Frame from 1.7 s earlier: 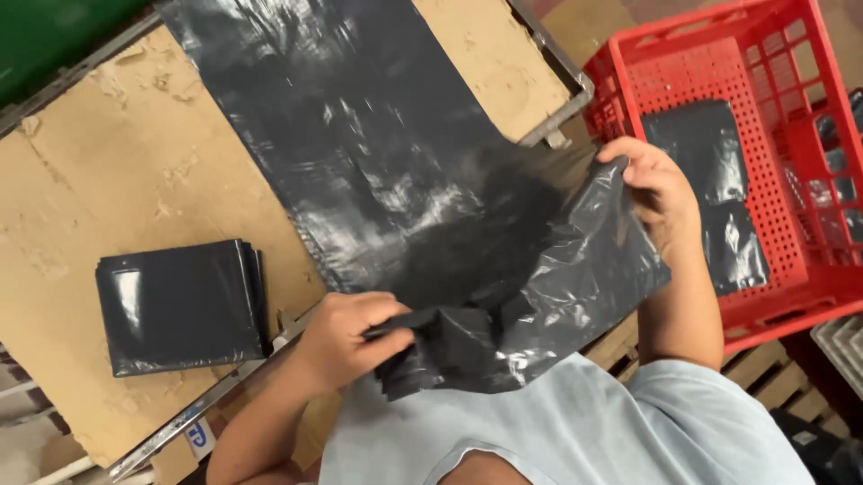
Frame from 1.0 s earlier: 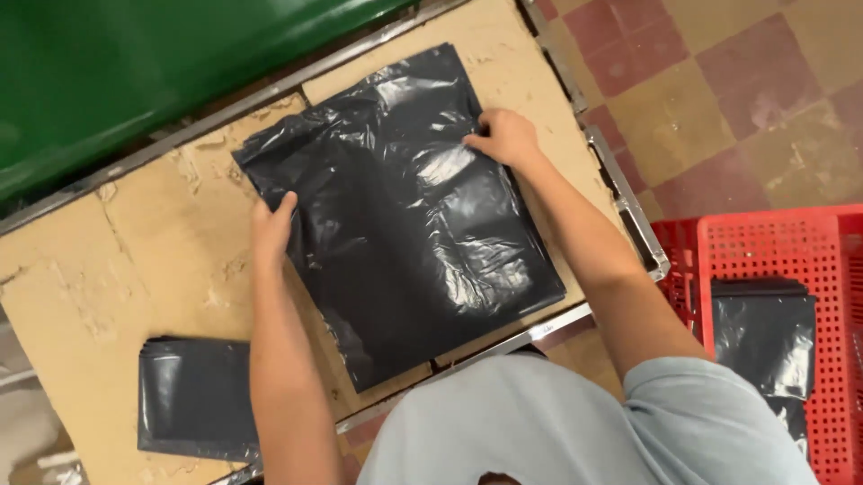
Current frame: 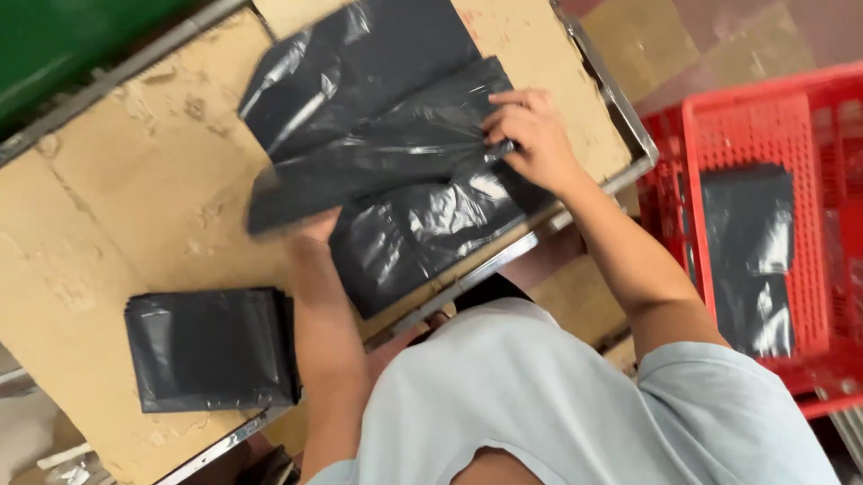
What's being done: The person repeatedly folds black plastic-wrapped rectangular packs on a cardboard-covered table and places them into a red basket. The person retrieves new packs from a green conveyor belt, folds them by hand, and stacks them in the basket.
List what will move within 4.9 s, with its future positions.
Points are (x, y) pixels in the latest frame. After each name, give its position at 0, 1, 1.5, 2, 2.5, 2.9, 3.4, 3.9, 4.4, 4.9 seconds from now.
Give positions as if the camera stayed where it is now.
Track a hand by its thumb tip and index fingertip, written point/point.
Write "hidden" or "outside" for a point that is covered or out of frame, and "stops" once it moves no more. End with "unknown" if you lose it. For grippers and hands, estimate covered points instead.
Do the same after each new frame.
black plastic bag pack: (398, 162) (383, 163) (413, 204) (431, 204) (414, 214) (439, 236) (464, 188) (381, 287) (209, 343) (253, 382)
left hand: (343, 189)/(341, 182) (303, 209)/(299, 198) (304, 212)/(292, 201) (416, 179)/(395, 148) (400, 310)/(375, 274) (399, 223)/(417, 249) (412, 170)/(387, 156) (280, 355)/(271, 358) (150, 337)/(124, 350) (206, 357)/(181, 345)
right hand: (500, 141)/(495, 144) (391, 22)/(384, 9) (487, 213)/(483, 204) (384, 198)/(378, 152) (470, 192)/(477, 144) (472, 286)/(456, 281) (509, 222)/(506, 223) (371, 270)/(395, 242) (252, 352)/(262, 342) (257, 386)/(255, 303)

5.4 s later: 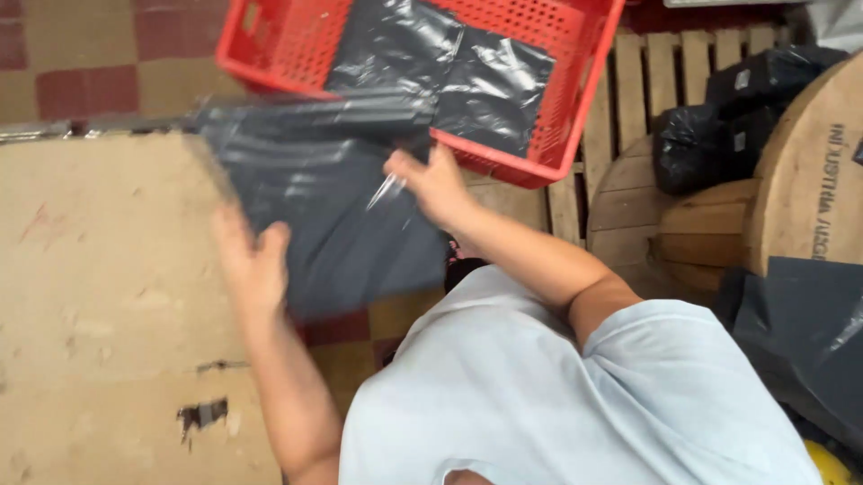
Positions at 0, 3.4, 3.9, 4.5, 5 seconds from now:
left hand: (281, 229)/(226, 203) outside outside outside outside

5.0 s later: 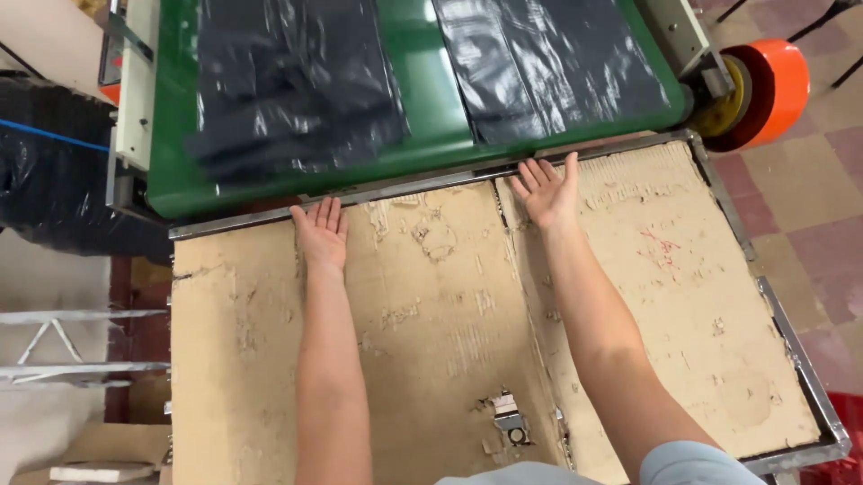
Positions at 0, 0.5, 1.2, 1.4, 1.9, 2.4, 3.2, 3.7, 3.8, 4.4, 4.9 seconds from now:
black plastic bag pack: (297, 81) (274, 264) outside outside (321, 479) outside outside (319, 340) (315, 337) (327, 330) (321, 417)
black plastic bag pack: (546, 61) (593, 194) (625, 259) stops
left hand: (291, 205)/(317, 203) (264, 354)/(274, 342) outside outside outside outside outside (217, 326)/(205, 336) (213, 326)/(205, 338) (279, 310)/(300, 311) (187, 345)/(241, 355)
right hand: (576, 151)/(542, 162) (601, 322)/(595, 325) outside/(469, 448) outside outside outside outside (384, 247)/(386, 241) (382, 245)/(384, 239) (374, 214)/(364, 200) (398, 348)/(370, 337)

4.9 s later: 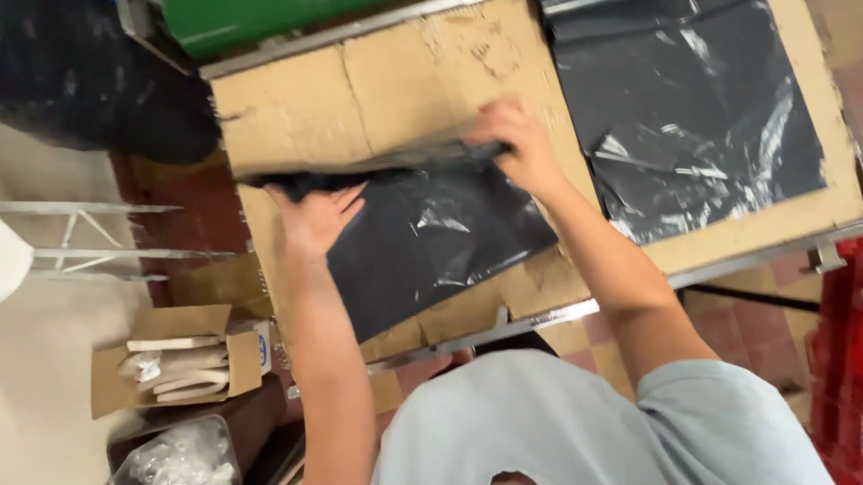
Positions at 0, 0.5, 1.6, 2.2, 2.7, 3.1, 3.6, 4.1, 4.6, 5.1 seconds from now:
black plastic bag pack: (425, 229) (428, 232) (426, 237) (422, 259) (398, 266) stops
black plastic bag pack: (681, 108) (681, 108) (681, 108) (681, 108) (598, 93) (578, 93) (580, 52) (617, 177) (609, 153) (554, 135)
left hand: (268, 177)/(331, 179) (347, 231)/(315, 217) (384, 343)/(374, 338) (361, 267)/(354, 270) (647, 139)/(633, 114) (660, 187)/(659, 187) (646, 213)/(658, 171) (645, 356)/(665, 319) (633, 148)/(636, 103) (554, 36)/(538, 52)
right hand: (498, 154)/(469, 142) (485, 281)/(478, 230) (427, 340)/(410, 296) (483, 294)/(480, 296) (799, 127)/(820, 120) (759, 122)/(783, 123) (837, 61)/(844, 41) outside outside outside

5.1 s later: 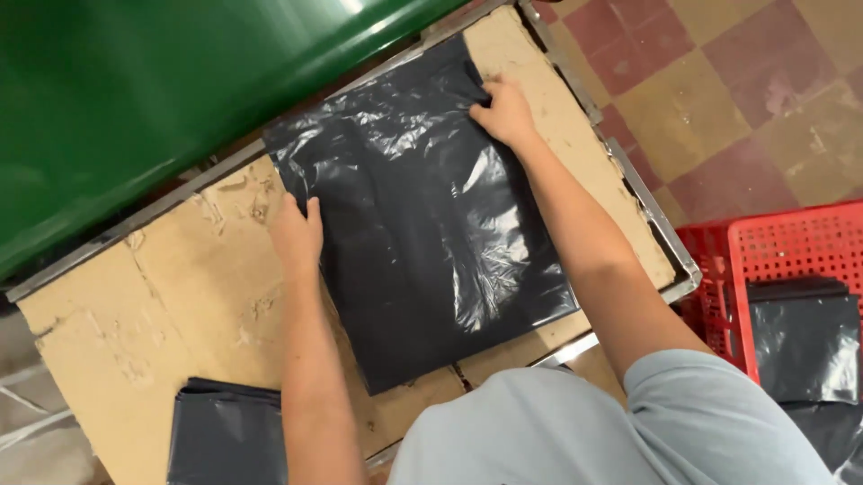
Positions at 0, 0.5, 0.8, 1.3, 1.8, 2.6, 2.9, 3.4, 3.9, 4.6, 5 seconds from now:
black plastic bag pack: (418, 216) (421, 206) (438, 245) (439, 320) (448, 347) (456, 354) (464, 303) (466, 292) (342, 444) (241, 454) outside
left hand: (311, 198)/(303, 215) (431, 216)/(422, 211) (317, 217)/(389, 202) (328, 338)/(320, 316) (366, 379)/(369, 367) (482, 437)/(470, 423) (368, 308)/(378, 298) (411, 284)/(383, 282) outside (207, 424)/(190, 421) (249, 477)/outside
right hand: (473, 107)/(475, 98) (462, 112)/(468, 87) (484, 175)/(482, 151) (558, 308)/(541, 280) (572, 305)/(559, 294) (481, 438)/(458, 397) (521, 326)/(506, 326) (516, 307)/(513, 304) (408, 371)/(409, 338) (290, 436)/(278, 399) (337, 459)/(335, 422)

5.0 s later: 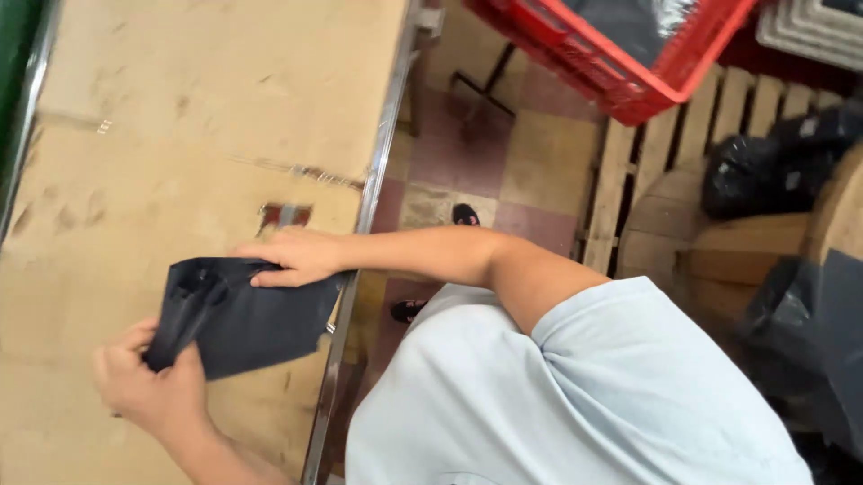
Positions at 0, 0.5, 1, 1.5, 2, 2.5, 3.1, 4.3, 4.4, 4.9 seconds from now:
black plastic bag pack: (245, 314) outside (625, 40) (642, 13) (640, 21) (640, 21) hidden hidden hidden hidden
left hand: (164, 329)/(153, 335) outside (594, 37)/(574, 36) (636, 45)/(613, 64) (650, 37)/(646, 30) (426, 208)/(424, 204) (349, 420)/(346, 410) outside outside outside/(19, 370)
right hand: (254, 280)/(225, 259) outside (644, 63)/(649, 57) (620, 1)/outside outside (419, 100)/(417, 83) (291, 252)/(277, 219) (85, 74)/(96, 83) (62, 63)/(71, 68) (80, 62)/(106, 60)

